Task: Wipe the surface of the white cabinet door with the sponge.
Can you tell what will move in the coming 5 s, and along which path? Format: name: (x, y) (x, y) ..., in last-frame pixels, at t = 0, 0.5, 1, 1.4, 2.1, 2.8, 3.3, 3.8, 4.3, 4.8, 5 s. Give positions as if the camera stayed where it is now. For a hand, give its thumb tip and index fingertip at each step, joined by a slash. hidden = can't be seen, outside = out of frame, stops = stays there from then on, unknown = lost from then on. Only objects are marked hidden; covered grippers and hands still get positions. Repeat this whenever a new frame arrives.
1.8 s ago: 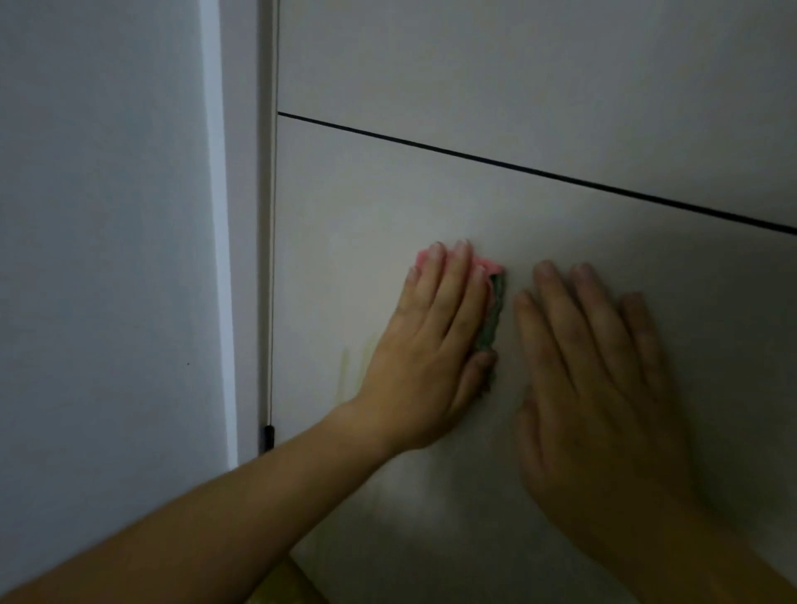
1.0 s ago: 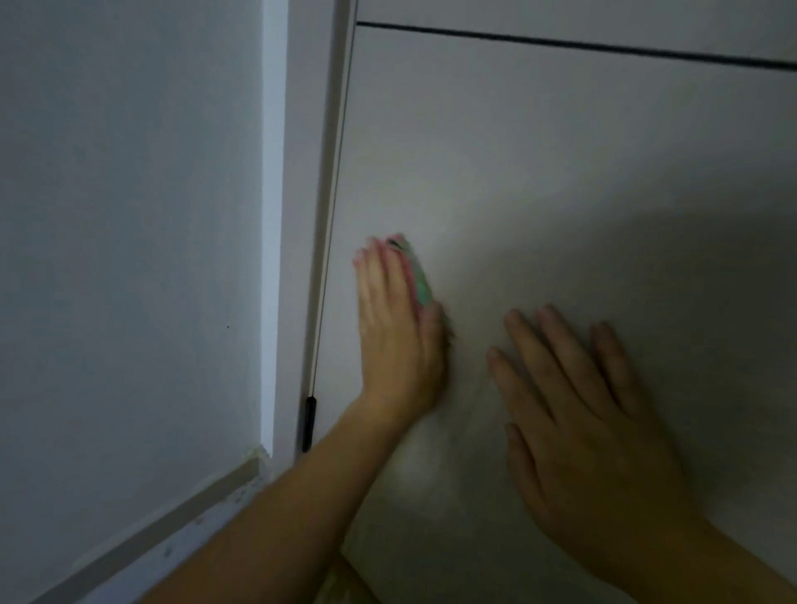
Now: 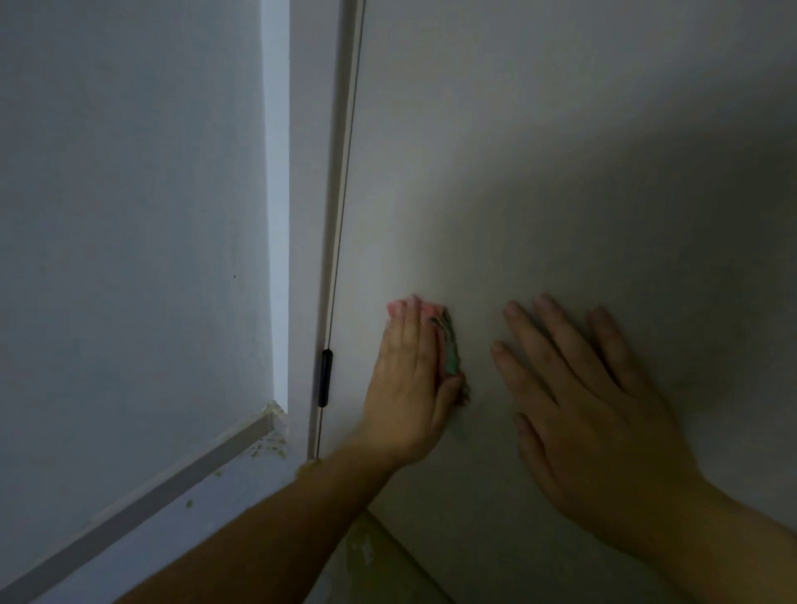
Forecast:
pink and green sponge cloth: (432, 341) (407, 351) (442, 417) (434, 456) (351, 432) (369, 479) (382, 510) (477, 385) (717, 155) outside outside
left hand: (453, 373)/(418, 303) (431, 368)/(378, 329) (467, 425)/(409, 394) (472, 463)/(411, 434) (361, 433)/(330, 427) unknown
right hand: (525, 407)/(512, 334) (499, 405)/(491, 345) (500, 448)/(493, 381) (458, 460)/(456, 399) (423, 488)/(411, 423) (426, 487)/(420, 435) (442, 522)/(442, 471) (553, 412)/(539, 349) outside outside outside

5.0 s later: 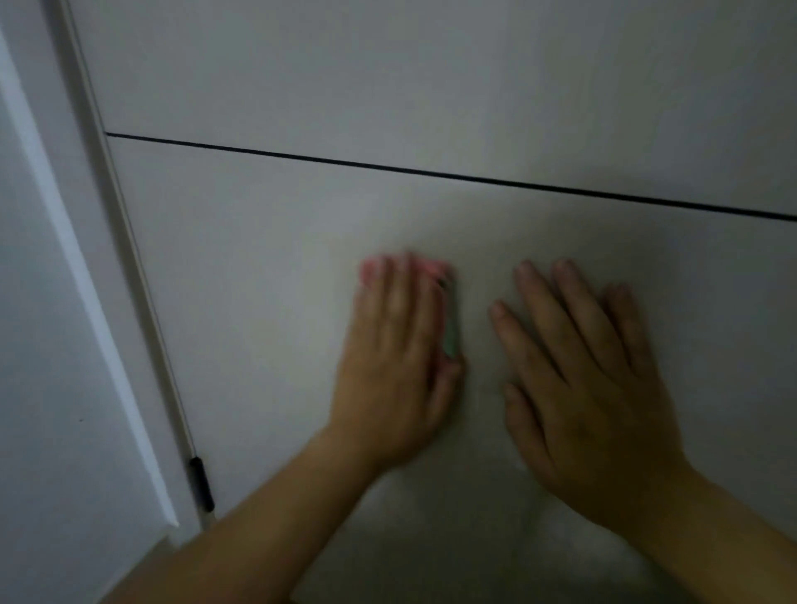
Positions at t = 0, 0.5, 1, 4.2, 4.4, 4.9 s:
pink and green sponge cloth: (427, 305) (444, 387) (442, 461) (460, 473) (540, 409) (540, 383)
left hand: (452, 349)/(422, 268) (466, 425)/(447, 356) (477, 490)/(433, 429) (497, 507)/(448, 451) (554, 471)/(535, 394) (428, 349)/(465, 287)
right hand: (513, 369)/(507, 297) (479, 408)/(472, 341) (465, 430)/(460, 363) (560, 538)/(543, 470) (573, 536)/(568, 466) (471, 408)/(534, 346)

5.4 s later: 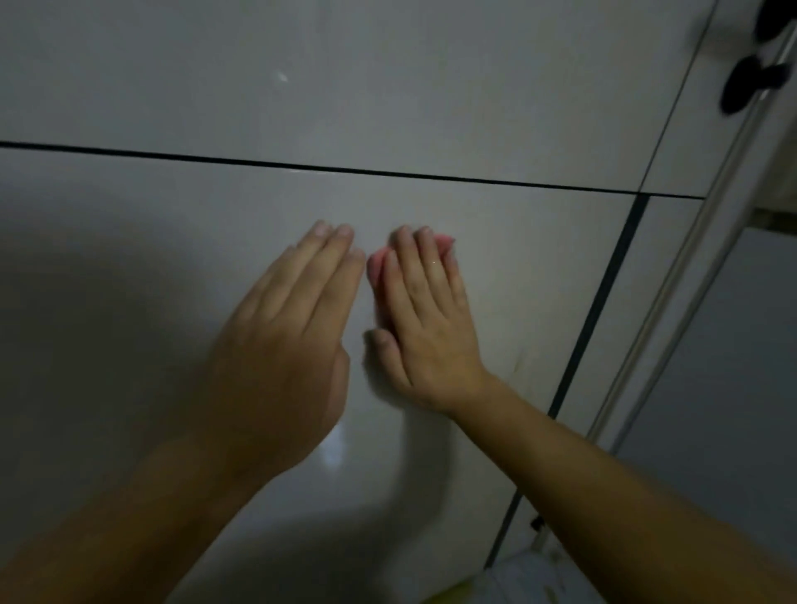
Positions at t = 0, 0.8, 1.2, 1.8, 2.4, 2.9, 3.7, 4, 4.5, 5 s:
pink and green sponge cloth: (405, 271) (529, 374) (591, 288) (645, 273) (605, 344) (559, 428) (520, 524) (525, 537) (527, 504) (565, 360)
left hand: (320, 326)/(345, 242) (449, 345)/(473, 284) (509, 330)/(526, 274) (525, 342)/(540, 287) (508, 412)/(525, 363) (492, 452)/(508, 406) (492, 473)/(504, 429) (486, 471)/(501, 432) (487, 475)/(505, 431) (453, 432)/(469, 378)
right hand: (371, 320)/(391, 247) (505, 385)/(544, 359) (562, 299)/(606, 274) (622, 282)/(658, 265) (581, 357)/(614, 343) (530, 439)/(563, 426) (513, 516)/(525, 522) (522, 515)/(508, 526) (517, 492)/(534, 496) (535, 371)/(572, 351)

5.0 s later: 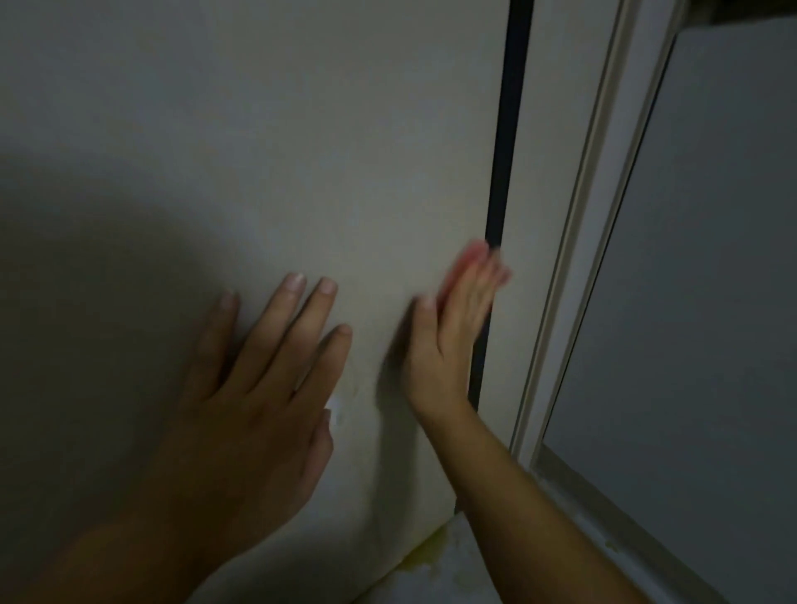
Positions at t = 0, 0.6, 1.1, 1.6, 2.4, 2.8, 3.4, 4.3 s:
pink and green sponge cloth: (471, 270) (456, 208) (334, 247) (168, 285) (310, 367) (381, 413) (363, 432) (465, 365)
left hand: (316, 407)/(328, 325) (273, 413)/(291, 316) (235, 433)/(249, 339) (107, 475)/(17, 380) (232, 494)/(217, 396) (283, 498)/(283, 411) (266, 528)/(286, 450) (310, 513)/(327, 432)
right hand: (431, 294)/(480, 256) (423, 241)/(476, 197) (302, 309)/(331, 216) (180, 362)/(121, 266) (278, 430)/(294, 350) (350, 444)/(393, 389) (320, 472)/(367, 418) (432, 379)/(474, 357)

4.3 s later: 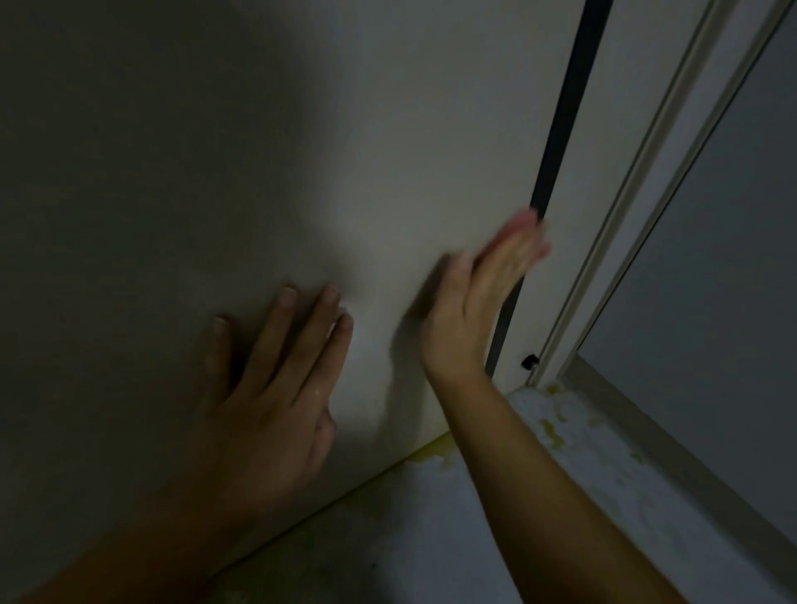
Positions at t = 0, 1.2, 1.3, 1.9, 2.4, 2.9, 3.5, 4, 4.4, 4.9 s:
pink and green sponge cloth: (514, 239) (439, 418) (435, 427) (402, 322) (342, 368) (219, 413) outside outside (218, 213) (441, 395)

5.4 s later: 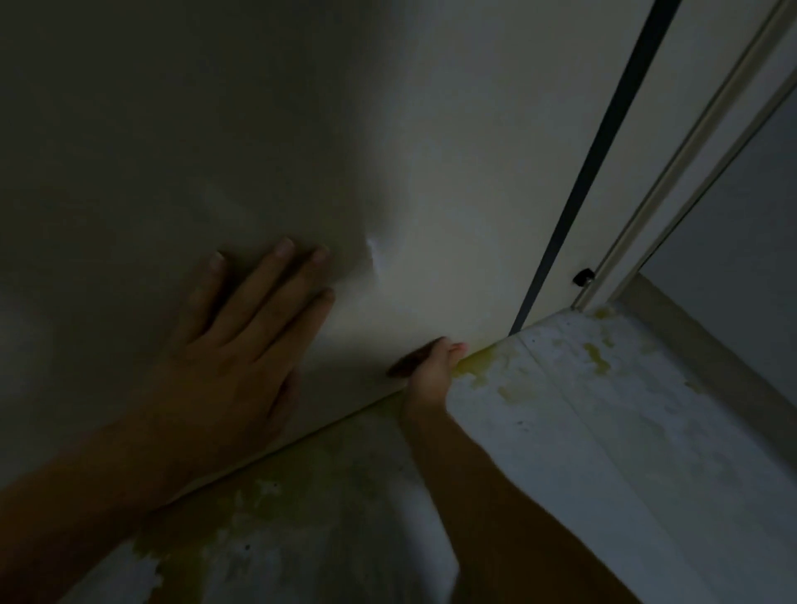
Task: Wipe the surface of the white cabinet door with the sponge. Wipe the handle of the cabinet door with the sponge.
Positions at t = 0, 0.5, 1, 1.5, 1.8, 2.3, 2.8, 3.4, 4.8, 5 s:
pink and green sponge cloth: (448, 351) (422, 381) outside hidden hidden hidden hidden hidden hidden hidden
left hand: (294, 350)/(321, 274) (329, 376)/(346, 322) unknown
right hand: (439, 338)/(451, 347) (421, 368)/(416, 376) outside unknown

